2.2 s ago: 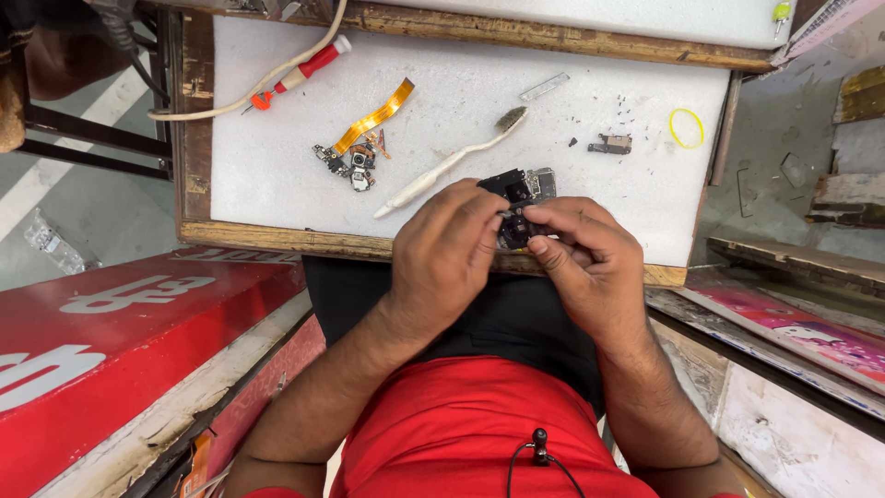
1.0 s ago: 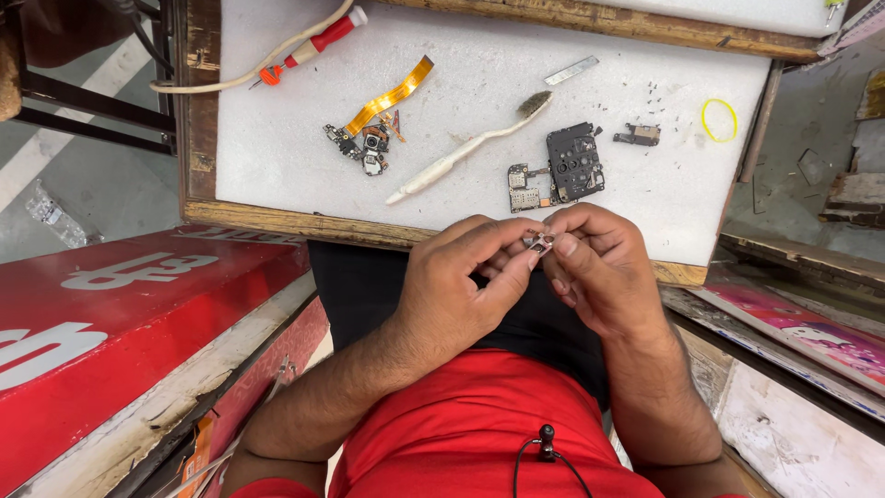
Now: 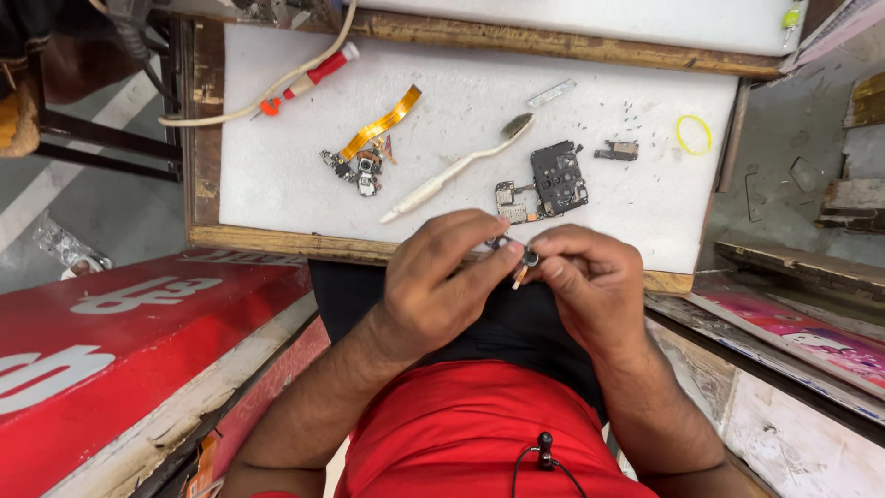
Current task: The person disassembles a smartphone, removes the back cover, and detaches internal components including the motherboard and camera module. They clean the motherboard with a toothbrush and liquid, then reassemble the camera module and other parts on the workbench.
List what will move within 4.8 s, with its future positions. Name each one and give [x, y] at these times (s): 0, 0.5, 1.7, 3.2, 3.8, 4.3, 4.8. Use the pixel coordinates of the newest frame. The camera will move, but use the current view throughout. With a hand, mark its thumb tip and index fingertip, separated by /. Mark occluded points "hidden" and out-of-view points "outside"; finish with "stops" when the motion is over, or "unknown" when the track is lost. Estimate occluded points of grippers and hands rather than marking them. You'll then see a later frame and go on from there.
small oblong camera lens bracket: [514, 250] [530, 273] [529, 285] [525, 251] [525, 253] [532, 243] [553, 219]
left hand: [507, 256]/[517, 241] [529, 281]/[523, 266] [521, 300]/[527, 275] [511, 256]/[511, 238] [505, 261]/[517, 249] [517, 256]/[518, 239] [490, 237]/[481, 221]
right hand: [551, 266]/[541, 245] [554, 283]/[556, 253] [553, 287]/[546, 265] [532, 244]/[537, 237] [543, 259]/[539, 239] [541, 254]/[540, 229] [571, 215]/[561, 203]

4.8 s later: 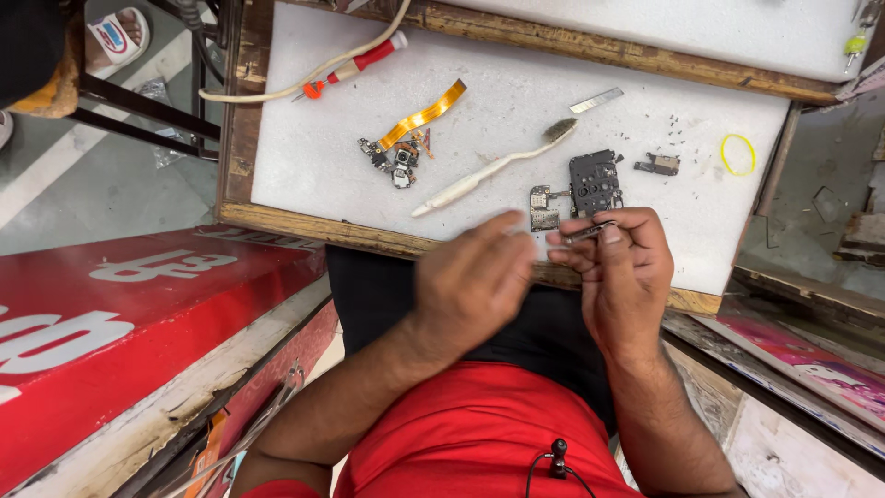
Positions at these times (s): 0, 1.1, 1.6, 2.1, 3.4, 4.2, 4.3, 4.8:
small oblong camera lens bracket: [588, 231] [535, 227] [525, 233] [509, 229] [506, 233] [506, 236] [508, 235] [519, 228]
red and white precision screwdriver: [354, 65] [354, 65] [352, 62] [376, 176] [469, 230] [475, 227] [474, 225] [413, 207]
left hand: [527, 245]/[521, 228] [332, 75]/[320, 49] [325, 51]/[316, 36] [415, 177]/[401, 163] [497, 233]/[476, 224] [499, 230]/[479, 221] [495, 230]/[476, 218] [440, 215]/[445, 199]
right hand: [607, 229]/[597, 216] [541, 238]/[534, 208] [528, 242]/[525, 208] [519, 238]/[519, 223] [513, 242]/[516, 225] [514, 239]/[515, 226] [515, 238]/[516, 225] [529, 234]/[525, 219]

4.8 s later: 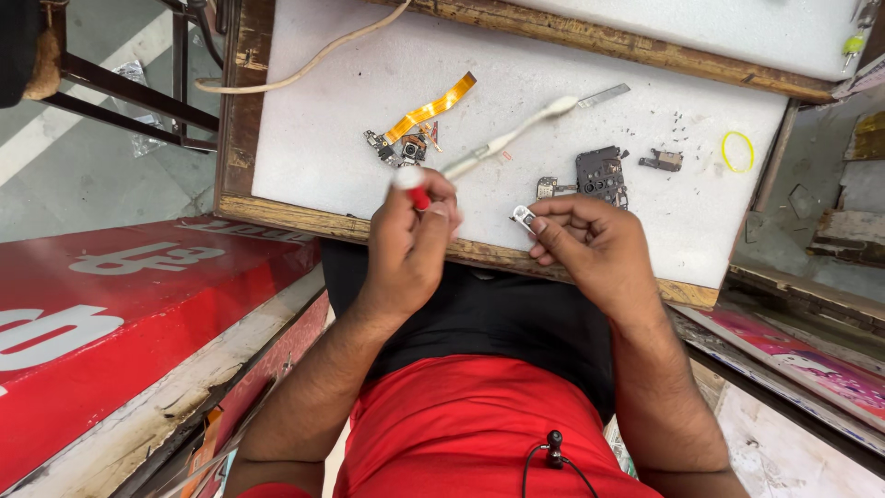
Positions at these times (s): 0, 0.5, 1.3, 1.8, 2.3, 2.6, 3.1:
small oblong camera lens bracket: [526, 219] [548, 210] [571, 218] [577, 236] [568, 226] hidden hidden
red and white precision screwdriver: [419, 196] [514, 210] [402, 145] [534, 250] [522, 224] [342, 90] outside
left hand: [448, 205]/[453, 188] [507, 225]/[513, 186] [403, 157]/[395, 123] [545, 244]/[562, 221] [550, 234]/[547, 217] [394, 85]/[386, 69] outside
right hand: [537, 225]/[531, 209] [564, 219]/[557, 202] [580, 228]/[583, 204] [597, 228]/[574, 214] [595, 230]/[587, 201] [593, 229]/[581, 207] [591, 225]/[579, 206]

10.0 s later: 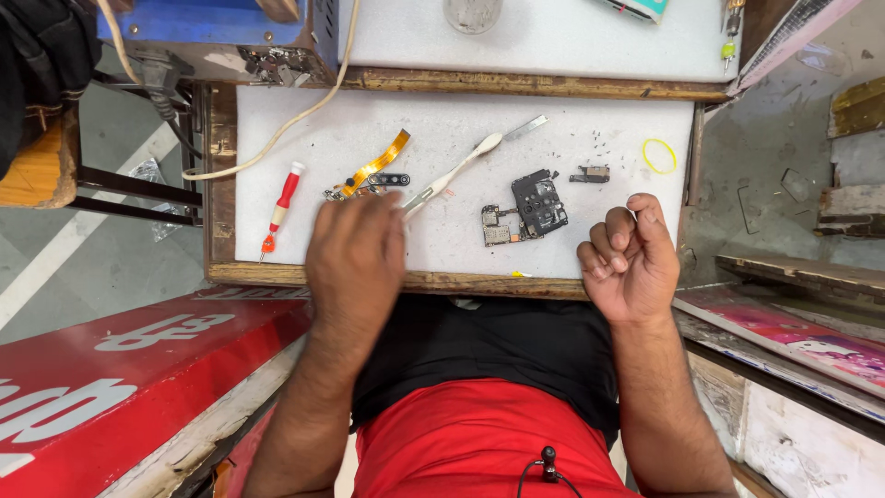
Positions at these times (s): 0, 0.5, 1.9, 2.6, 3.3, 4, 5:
black plastic motherboard cover: [539, 203] [539, 203] [539, 203] [539, 203] [539, 203] [551, 205] [513, 217]
small oblong camera lens bracket: [390, 180] [398, 181] [353, 220] [365, 228] [342, 224] [321, 220] [321, 220]
left hand: [401, 217]/[397, 194] [392, 187]/[389, 169] [356, 241]/[349, 186] [367, 249]/[363, 195] [316, 189]/[313, 186] [541, 251]/[545, 190] [484, 228]/[507, 222]
right hand: [650, 213]/[637, 209] [647, 216]/[634, 210] [647, 221]/[634, 224] [644, 221]/[632, 223] [648, 222]/[632, 219] [609, 191]/[617, 162] [553, 223]/[549, 194]

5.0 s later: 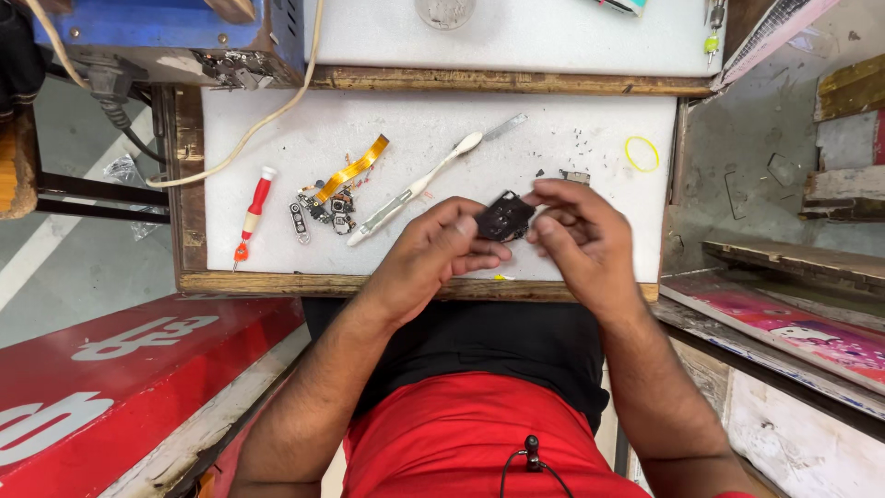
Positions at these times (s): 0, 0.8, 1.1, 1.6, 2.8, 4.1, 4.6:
black plastic motherboard cover: [505, 217] [516, 211] [525, 207] [529, 206] [465, 278] [471, 259] [463, 253]
red and white precision screwdriver: [253, 217] [253, 217] [253, 217] [253, 217] [253, 217] [253, 217] [260, 196]
thin silver metal blade: [505, 126] [505, 126] [505, 126] [505, 126] [516, 129] hidden [419, 234]
left hand: [474, 230]/[498, 223] [486, 230]/[479, 216] [494, 230]/[490, 213] [473, 232]/[465, 211] [479, 163]/[480, 147] [429, 251]/[425, 240] [265, 222]/[247, 214]
right hand: [545, 223]/[542, 194] [516, 224]/[522, 205] [521, 222]/[527, 202] [525, 222]/[534, 198] [468, 283]/[461, 268] [479, 286]/[479, 263] [474, 245]/[472, 222]

